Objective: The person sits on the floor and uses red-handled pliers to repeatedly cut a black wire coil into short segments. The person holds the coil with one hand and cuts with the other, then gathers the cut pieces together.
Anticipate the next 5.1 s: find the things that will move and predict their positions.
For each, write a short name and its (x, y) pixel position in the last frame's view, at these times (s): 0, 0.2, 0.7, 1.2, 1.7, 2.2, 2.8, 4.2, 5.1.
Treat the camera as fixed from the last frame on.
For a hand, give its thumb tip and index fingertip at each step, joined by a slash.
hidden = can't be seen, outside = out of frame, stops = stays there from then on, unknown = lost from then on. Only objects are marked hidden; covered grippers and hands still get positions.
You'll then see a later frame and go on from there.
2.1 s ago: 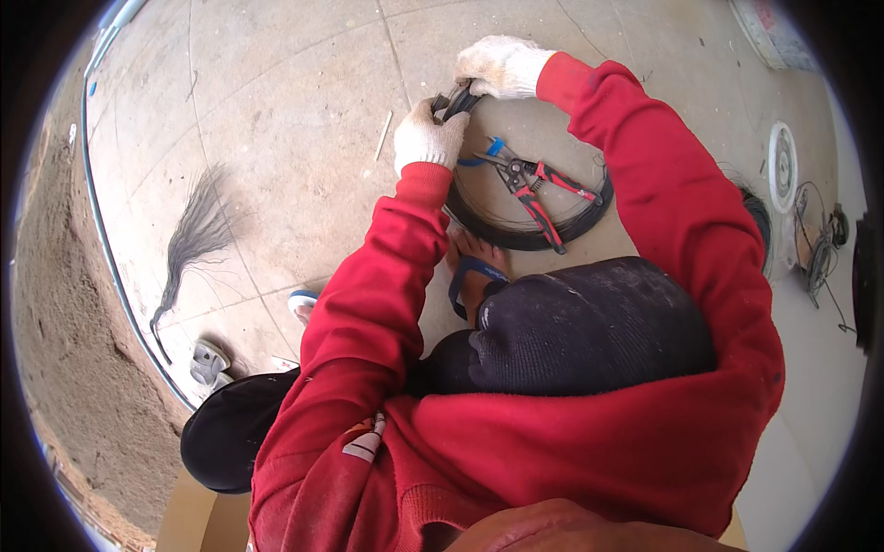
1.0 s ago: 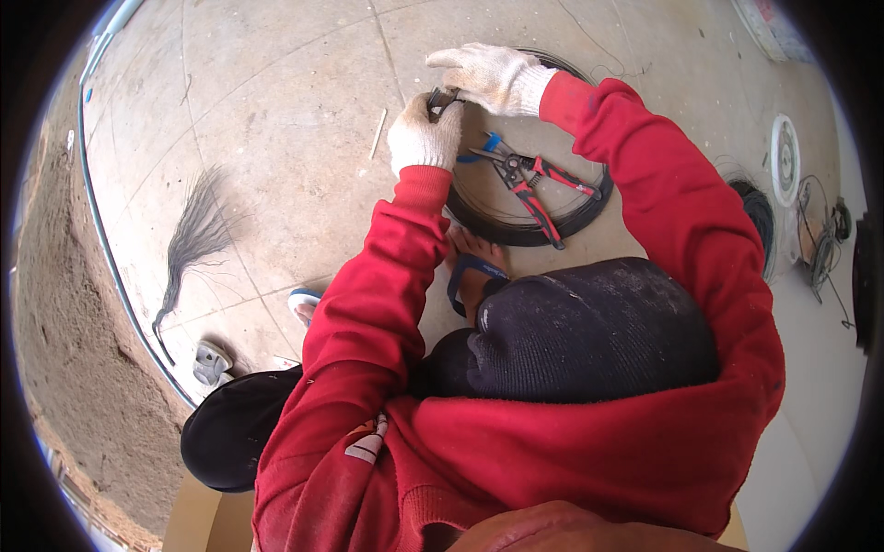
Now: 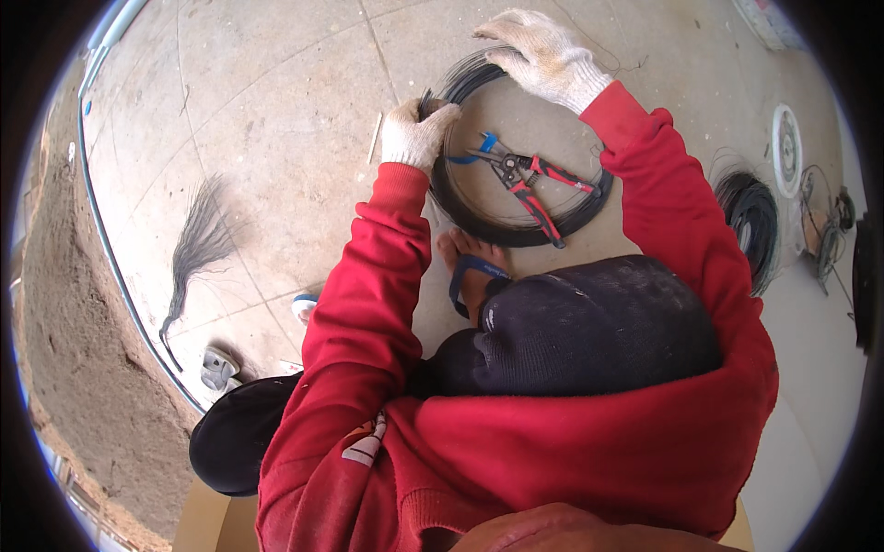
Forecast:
red-handled pliers: (529, 178) (529, 178) (538, 174) (550, 153) (529, 152) (533, 148) (529, 144) (528, 147) (521, 147)
right hand: (490, 54)/(482, 39) (536, 187)/(555, 141) (566, 210)/(559, 152) (579, 210)/(568, 204) (557, 195)/(542, 195) (555, 189)/(540, 188) (548, 162)/(535, 179) (551, 180)/(528, 178) (551, 187)/(530, 182)

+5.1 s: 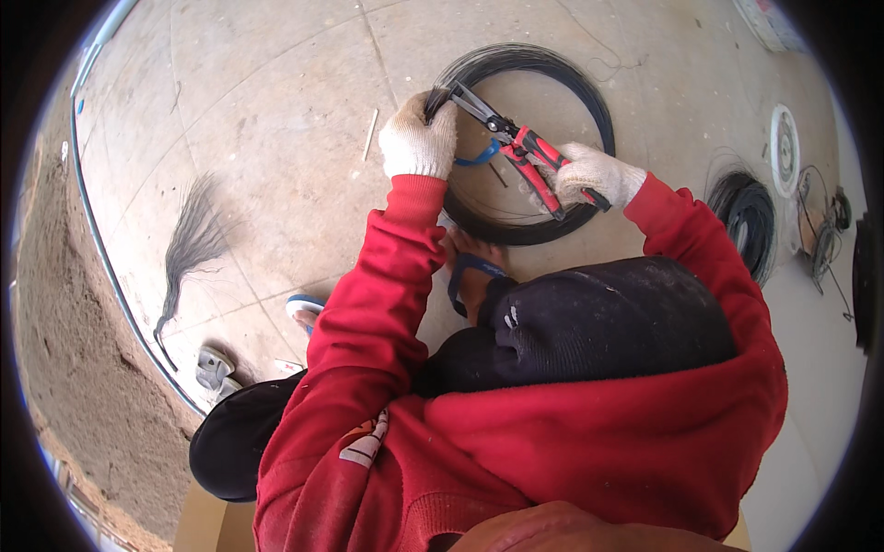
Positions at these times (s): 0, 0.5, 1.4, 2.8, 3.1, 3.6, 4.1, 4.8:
red-handled pliers: (522, 145) (521, 134) (495, 131) (476, 125) (465, 121) (479, 117) (487, 111) (565, 125)
left hand: (450, 105)/(438, 95) (455, 109)/(441, 99) (452, 115)/(441, 101) (446, 127)/(433, 130) (444, 128)/(428, 129) (446, 129)/(433, 127) (430, 129)/(425, 127) (444, 131)/(442, 135)
right hand: (552, 186)/(530, 180) (555, 171)/(532, 138) (516, 170)/(507, 136) (487, 153)/(504, 142) (476, 151)/(496, 143) (481, 146)/(500, 134) (498, 132)/(496, 112) (569, 134)/(587, 112)

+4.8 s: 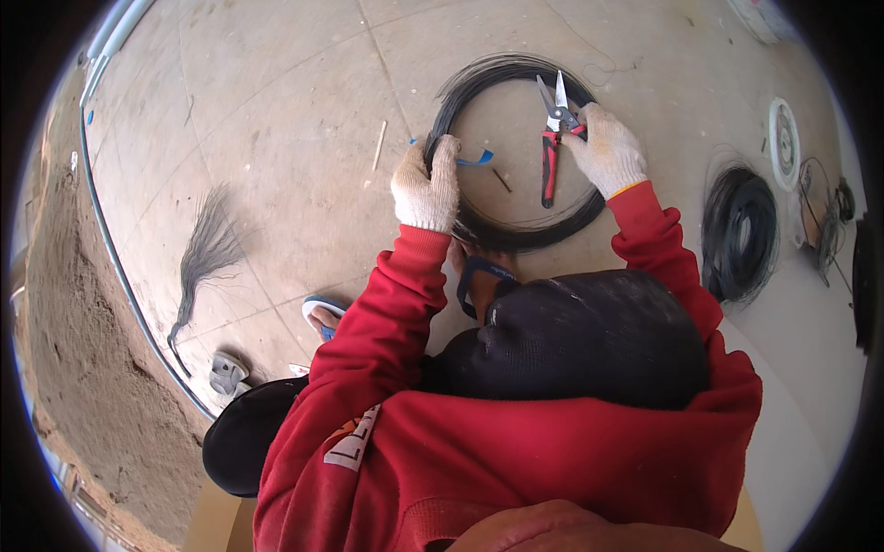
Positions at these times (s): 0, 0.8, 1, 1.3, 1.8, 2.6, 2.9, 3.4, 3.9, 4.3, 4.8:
left hand: (449, 140)/(447, 144) (448, 130)/(427, 124) (446, 131)/(423, 124) (443, 127)/(426, 126) (439, 124)/(429, 127) (438, 124)/(431, 129) (442, 129)/(425, 125) (444, 133)/(426, 131) (443, 132)/(426, 131) (440, 130)/(425, 134) (429, 123)/(429, 133)
right hand: (569, 138)/(585, 116) (455, 100)/(439, 95) (453, 95)/(443, 92) (450, 92)/(435, 86) (446, 86)/(437, 80) (528, 68)/(525, 4) (487, 50)/(461, 31) (468, 45)/(461, 33) (454, 130)/(446, 130) (447, 131)/(437, 127) (448, 131)/(441, 125)

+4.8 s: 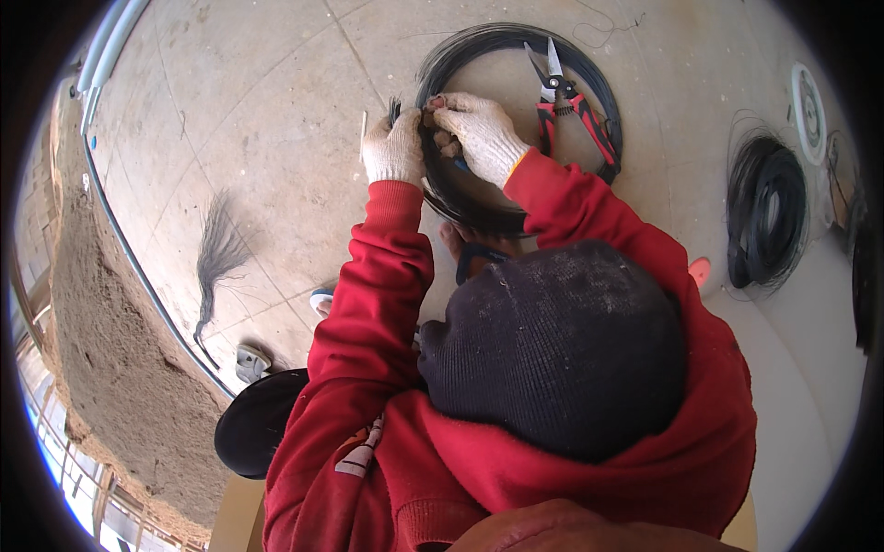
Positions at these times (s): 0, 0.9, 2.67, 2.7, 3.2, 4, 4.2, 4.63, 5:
red-handled pliers: (566, 106) (566, 106) (507, 142) (505, 140) (494, 120) (493, 124) (489, 123) (482, 115) (472, 120)
left hand: (413, 107)/(417, 116) (420, 114)/(415, 115) (431, 115)/(436, 116) (433, 114)/(437, 115) (431, 108)/(438, 103) (442, 110)/(452, 127) (456, 103)/(453, 110) (455, 102)/(446, 109) (449, 106)/(435, 114)
right hand: (435, 112)/(428, 107) (436, 114)/(423, 104) (554, 183)/(534, 175) (553, 179)/(533, 171) (534, 144)/(509, 112) (502, 151)/(501, 128) (501, 148)/(496, 126) (492, 137)/(499, 114) (481, 138)/(493, 114)

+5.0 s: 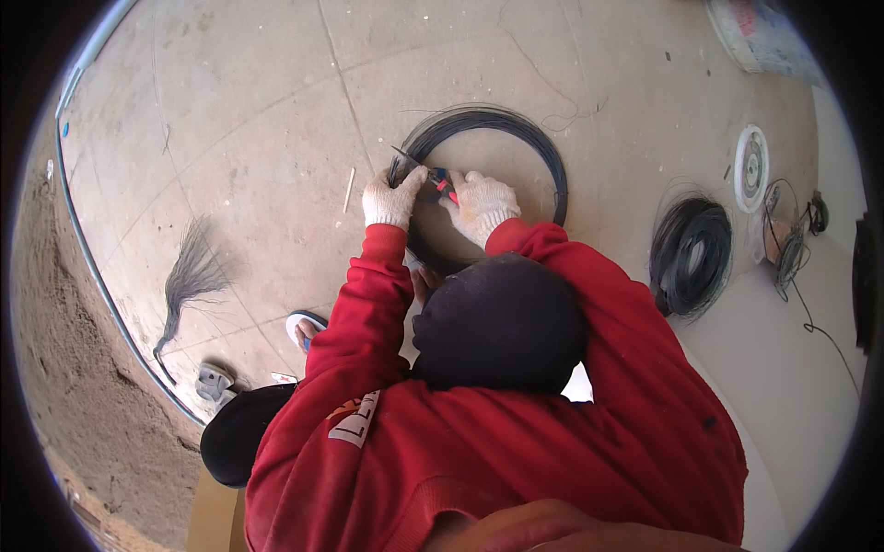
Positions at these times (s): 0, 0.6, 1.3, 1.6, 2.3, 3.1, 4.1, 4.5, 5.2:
red-handled pliers: (442, 182) (444, 179) (462, 197) (532, 184) (503, 180) (509, 185) stops
left hand: (423, 165)/(407, 168) (425, 165)/(405, 171) (402, 175)/(407, 181) (392, 175)/(392, 186) (387, 195)/(398, 193) (402, 200)/(406, 196) (390, 180)/(395, 179) (388, 179)/(391, 180) (406, 180)/(411, 188)
right hand: (446, 197)/(458, 173) (444, 199)/(457, 176) (463, 215)/(469, 186) (523, 212)/(528, 215) (516, 182)/(531, 173) (402, 189)/(415, 187) (403, 205)/(411, 200) (404, 195)/(412, 192) (419, 212)/(427, 186)

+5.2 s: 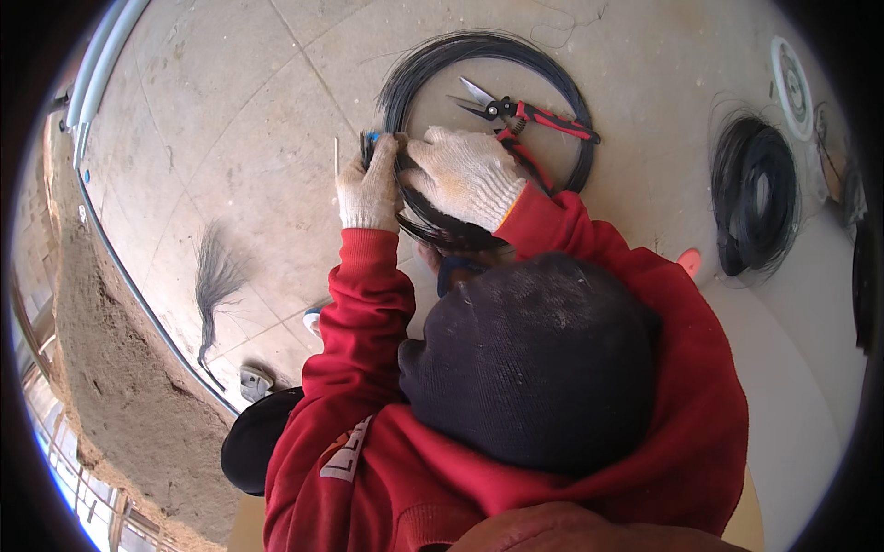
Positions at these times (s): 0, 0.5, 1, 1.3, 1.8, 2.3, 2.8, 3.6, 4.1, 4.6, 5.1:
red-handled pliers: (515, 120) (509, 139) (496, 143) (520, 147) (490, 174) (472, 139) (469, 143) (453, 124) (449, 132) (450, 138) (549, 114)
left hand: (388, 137)/(400, 146) (398, 140)/(393, 144) (408, 142)/(401, 136) (396, 137)/(397, 130) (401, 138)/(407, 133) (409, 142)/(416, 139) (417, 145)/(421, 168) (408, 133)/(415, 138) (413, 133)/(418, 140) (404, 145)/(415, 145) (381, 152)/(388, 152)
right hand: (413, 170)/(421, 141) (550, 177)/(559, 165) (510, 199)/(507, 170) (533, 219)/(508, 175) (526, 246)/(480, 184) (528, 179)/(467, 123) (490, 185)/(491, 159) (458, 145)/(480, 125) (448, 147)/(472, 129) (443, 154)/(460, 120) (552, 128)/(566, 106)

